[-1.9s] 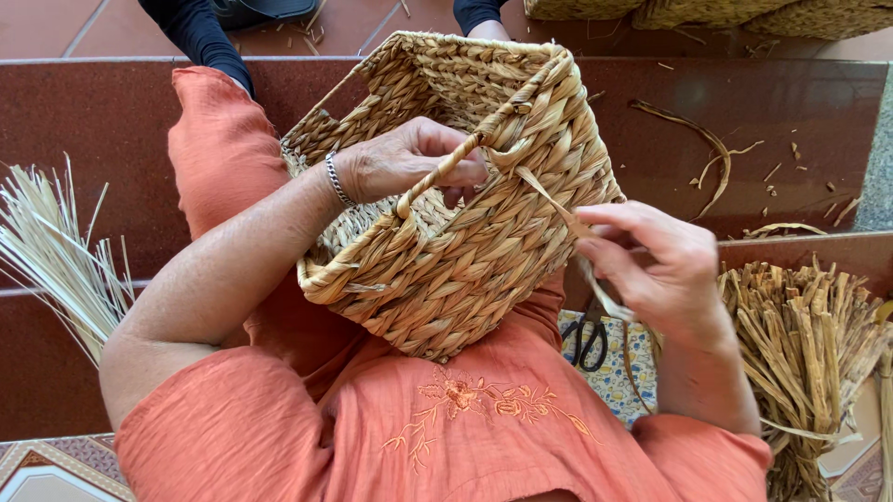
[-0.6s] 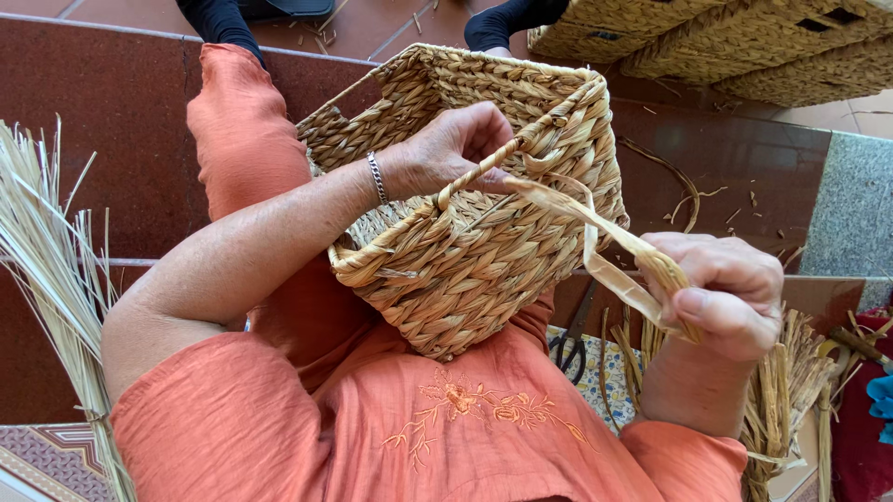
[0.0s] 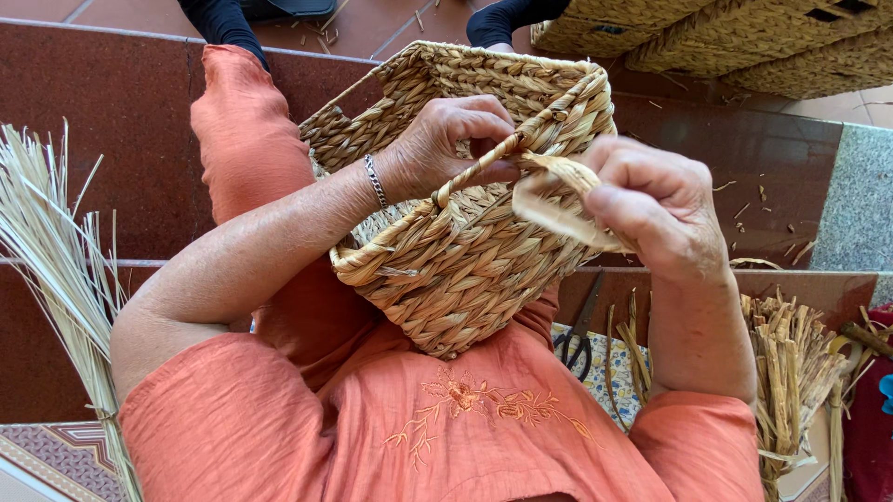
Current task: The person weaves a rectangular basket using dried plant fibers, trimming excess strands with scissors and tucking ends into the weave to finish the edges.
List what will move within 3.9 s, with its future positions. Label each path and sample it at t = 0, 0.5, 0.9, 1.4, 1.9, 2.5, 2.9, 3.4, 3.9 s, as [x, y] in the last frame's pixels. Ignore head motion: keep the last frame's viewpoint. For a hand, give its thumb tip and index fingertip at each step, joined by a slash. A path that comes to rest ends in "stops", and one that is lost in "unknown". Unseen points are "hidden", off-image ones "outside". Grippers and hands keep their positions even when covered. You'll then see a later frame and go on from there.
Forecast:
flat dried fiber strand: [569, 188] [510, 186] [533, 156] [568, 197] [565, 190] [565, 189] [563, 188] [566, 182] [576, 183]
left hand: [515, 176]/[517, 147] [448, 133]/[463, 133] [483, 145]/[490, 136] [505, 184]/[514, 176] [504, 196]/[516, 192] [504, 192]/[505, 181] [510, 197]/[515, 192] [509, 186]/[514, 179] [497, 151]/[508, 147]
right hand: [599, 197]/[598, 221] [523, 270]/[529, 161] [563, 161]/[580, 159] [549, 220]/[536, 201] [540, 223]/[527, 199] [543, 221]/[528, 197] [538, 223]/[527, 203] [530, 214]/[543, 200] [547, 207]/[555, 206]

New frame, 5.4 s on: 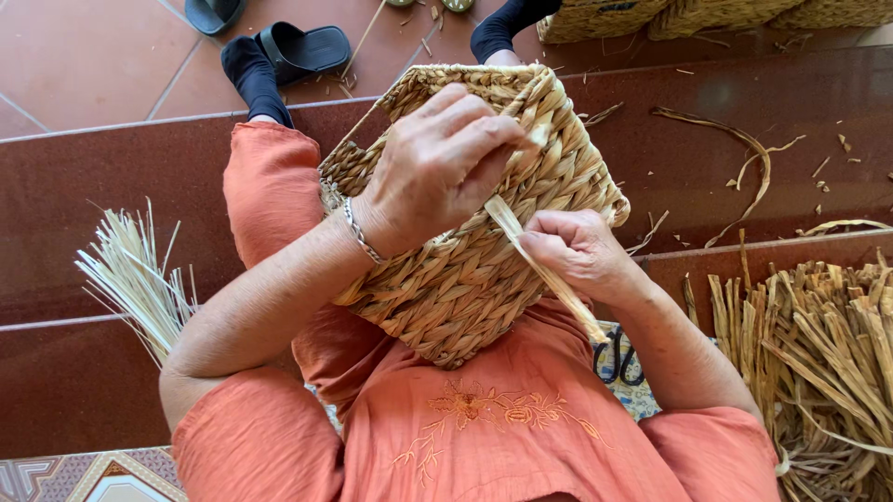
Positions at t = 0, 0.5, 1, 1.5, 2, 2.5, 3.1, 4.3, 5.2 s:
rectangular woven basket: [472, 212] [475, 213] [476, 210] [476, 210] [473, 211] [470, 208] [466, 204] [453, 196] [455, 191]
flat dried fiber strand: [544, 268] [590, 318] [629, 331] [575, 327] [535, 280] [530, 288] [512, 284] [437, 150] [415, 125]
left hand: [514, 157]/[516, 134] [495, 195]/[492, 170] [487, 195]/[494, 164] [492, 197]/[483, 150] [491, 216]/[489, 199] [489, 221]/[481, 216] [507, 228]/[497, 204] [414, 117]/[424, 131] [329, 64]/[341, 84]
right hand: [524, 237]/[530, 256] [587, 317]/[608, 333] [661, 356]/[676, 375] [604, 372]/[619, 381] [521, 258]/[522, 263] [526, 289]/[540, 301] [540, 283]/[534, 281] [479, 235]/[491, 186] [480, 239]/[491, 216]

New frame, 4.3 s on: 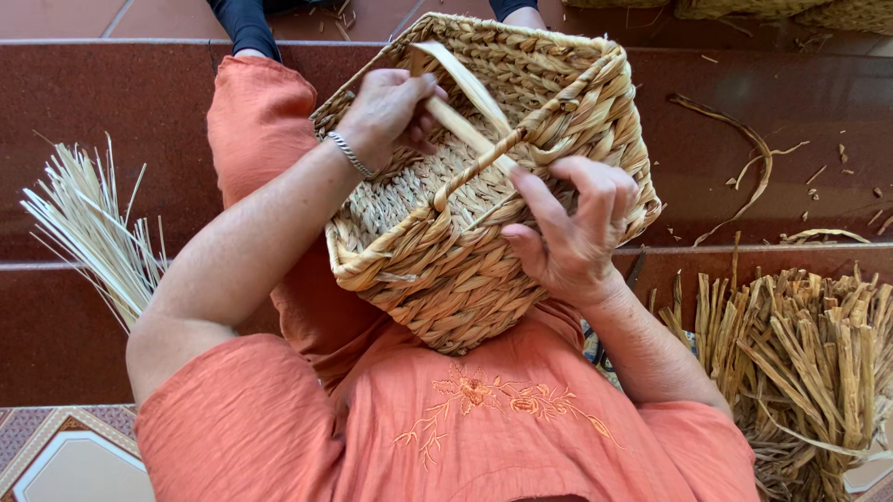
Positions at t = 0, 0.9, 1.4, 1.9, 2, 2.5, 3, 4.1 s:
flat dried fiber strand: [453, 119] [437, 89] [432, 88] [432, 77] [435, 77] [430, 78] [617, 326] [349, 130]
left hand: [433, 78]/[441, 95] [347, 3]/[355, 29] [490, 164]/[505, 149] [509, 196]/[518, 185] [512, 200]/[520, 195] [515, 190]/[527, 167] [442, 142]/[439, 72] [423, 174]/[422, 164]
right hand: [507, 228]/[524, 175] [502, 230]/[520, 207] [506, 228]/[519, 209] [507, 226]/[519, 210] [508, 225]/[522, 209] [522, 211]/[534, 205] [798, 461]/[764, 454] [523, 210]/[507, 190]

